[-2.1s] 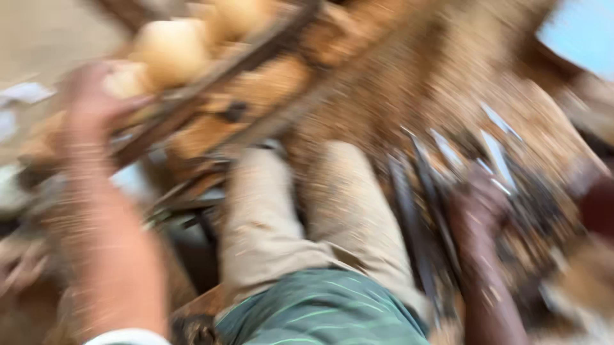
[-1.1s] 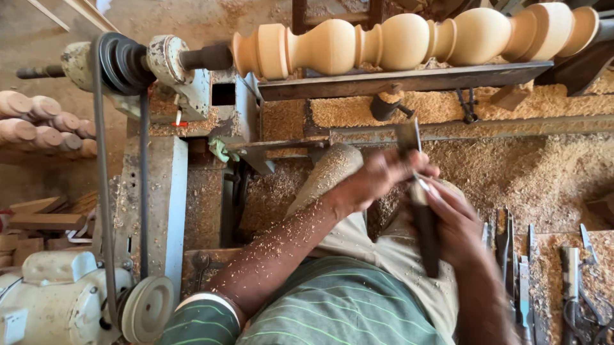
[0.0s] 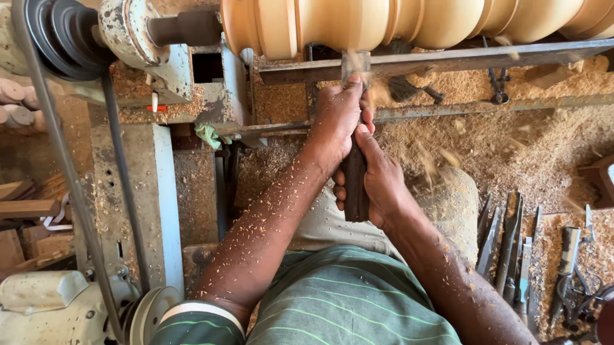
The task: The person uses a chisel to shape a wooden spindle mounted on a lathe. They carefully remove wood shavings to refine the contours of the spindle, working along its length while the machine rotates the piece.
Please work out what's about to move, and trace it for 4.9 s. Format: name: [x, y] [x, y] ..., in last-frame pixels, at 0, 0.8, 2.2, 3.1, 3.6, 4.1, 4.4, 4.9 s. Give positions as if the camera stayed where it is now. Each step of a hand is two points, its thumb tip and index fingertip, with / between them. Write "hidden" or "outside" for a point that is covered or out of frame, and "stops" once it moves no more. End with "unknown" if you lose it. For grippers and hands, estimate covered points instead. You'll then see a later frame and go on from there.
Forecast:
wide chisel with dark wooden handle: [356, 137] [337, 135] [329, 137] [334, 139] [348, 142] [374, 144] [388, 139] [391, 143]
left hand: [357, 75]/[369, 95] [349, 77]/[359, 98] [348, 79]/[355, 92] [355, 80]/[363, 104] [361, 91]/[369, 102] [374, 88]/[380, 104] [382, 83]/[393, 98] [382, 83]/[393, 99]
right hand: [364, 127]/[341, 164] [344, 125]/[318, 152] [335, 128]/[308, 153] [340, 131]/[312, 157] [357, 132]/[332, 162] [383, 134]/[364, 167] [399, 129]/[382, 166] [404, 135]/[385, 169]

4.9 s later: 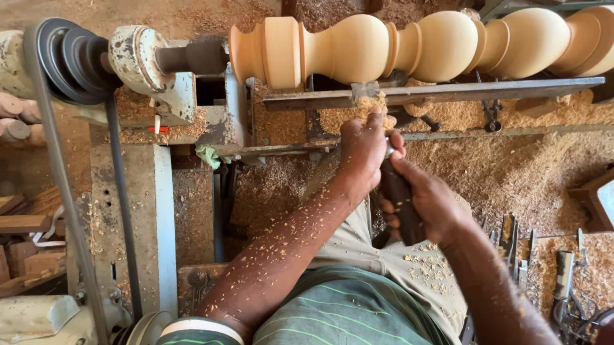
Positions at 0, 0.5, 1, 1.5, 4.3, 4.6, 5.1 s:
wide chisel with dark wooden handle: [389, 163] [364, 160] [328, 186] [395, 166] [561, 337] stops
left hand: [378, 105]/[389, 120] [370, 96]/[379, 116] [332, 128]/[340, 147] [391, 102]/[401, 122] unknown
right hand: [402, 156]/[384, 189] [373, 152]/[350, 179] [332, 178]/[309, 199] [402, 155]/[377, 183] [467, 299]/[483, 302] [454, 263]/[458, 267] [481, 302]/[495, 307]

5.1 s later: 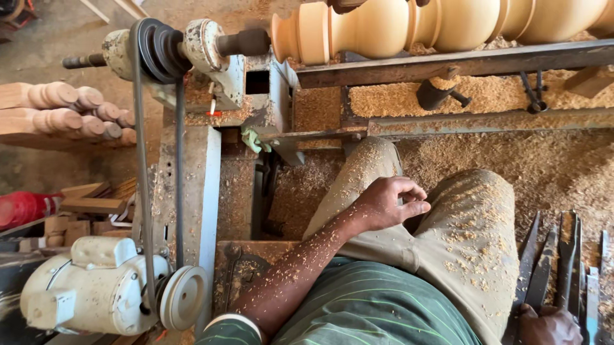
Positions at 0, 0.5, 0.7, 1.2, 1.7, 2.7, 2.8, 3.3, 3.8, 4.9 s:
long flat steel turning chisel: [537, 292] [529, 294] [547, 300] [419, 194] [407, 174] [406, 166] [408, 166] [413, 162] [421, 155] [410, 167]
left hand: [427, 209]/[421, 200] [430, 211]/[425, 206] [435, 211]/[429, 205] [374, 95]/[390, 110] [359, 77]/[373, 81] [358, 72]/[371, 80] [357, 71]/[370, 79] [355, 74]/[366, 77] [351, 73]/[366, 81] [358, 77]/[370, 84]
right hand: [524, 307]/[542, 314] [509, 303]/[524, 307] [536, 296]/[542, 299] [434, 223]/[430, 182] [417, 203]/[417, 171] [422, 202]/[422, 172] [423, 201]/[422, 171] [433, 195]/[429, 167] [448, 187]/[440, 159] [420, 196]/[420, 166]

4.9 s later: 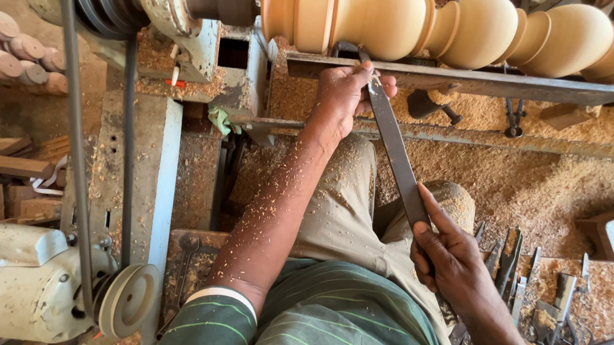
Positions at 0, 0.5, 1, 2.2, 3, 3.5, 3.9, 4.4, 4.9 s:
long flat steel turning chisel: [408, 184] [418, 177] [419, 169] [411, 181] [421, 171] [429, 169] [438, 157] [450, 149] [457, 142]
left hand: [369, 63]/[379, 73] [369, 55]/[377, 68] [359, 55]/[370, 66] [371, 59]/[379, 70] [354, 60]/[365, 71] [351, 60]/[363, 78] [347, 60]/[359, 78] [345, 62]/[356, 79] [345, 61]/[353, 77]
right hand: [416, 223]/[419, 184] [434, 220]/[433, 183] [445, 215]/[438, 177] [422, 222]/[423, 182] [443, 213]/[435, 174] [454, 207]/[441, 170] [471, 194]/[451, 159] [486, 178]/[460, 147] [494, 164]/[465, 139]

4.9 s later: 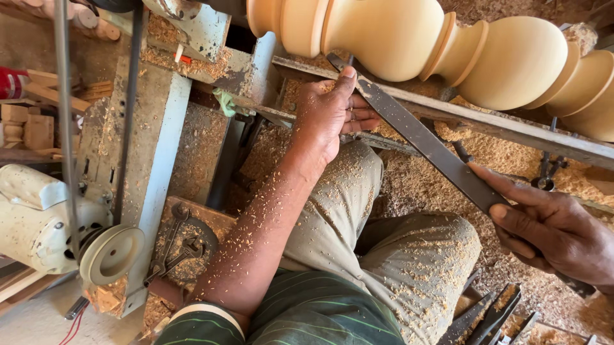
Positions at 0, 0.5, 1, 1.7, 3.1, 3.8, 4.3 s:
long flat steel turning chisel: [462, 179] [464, 173] [514, 309] outside [524, 328] [541, 314] [540, 289]
left hand: [353, 68]/[363, 85] [357, 70]/[368, 91] [370, 26]/[375, 15] outside outside outside outside
right hand: [502, 212]/[477, 177] [503, 211]/[486, 173] outside/[536, 330] outside outside/[550, 330] outside/[590, 323] [549, 344]/[581, 315]

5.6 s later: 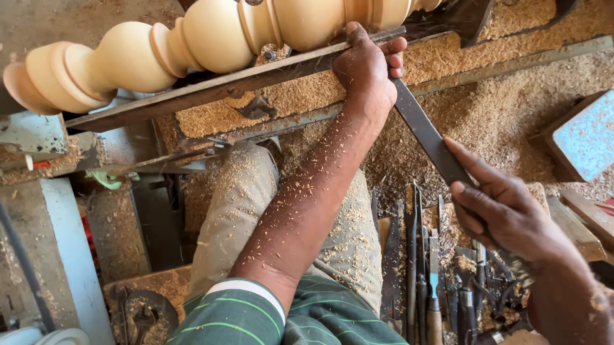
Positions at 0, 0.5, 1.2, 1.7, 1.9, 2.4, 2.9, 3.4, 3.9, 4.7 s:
long flat steel turning chisel: [441, 158] [436, 154] [382, 177] [355, 180] [350, 180] [350, 177] [359, 184] [394, 181] [401, 180] [424, 158]
left hand: [353, 21]/[374, 34] [348, 26]/[373, 41] [368, 28]/[385, 49] [371, 29]/[390, 52] [372, 30]/[389, 51] [378, 31]/[393, 51] [377, 27]/[396, 54] [369, 26]/[391, 52] [362, 37]/[380, 50] [376, 35]/[398, 46]
right hand: [460, 189]/[446, 145] [458, 188]/[444, 145] [377, 218]/[396, 175] [334, 216]/[364, 179] [325, 216]/[358, 181] [322, 212]/[358, 180] [335, 216]/[368, 179] [386, 217]/[402, 173] [407, 214]/[414, 170] [437, 209]/[446, 171]

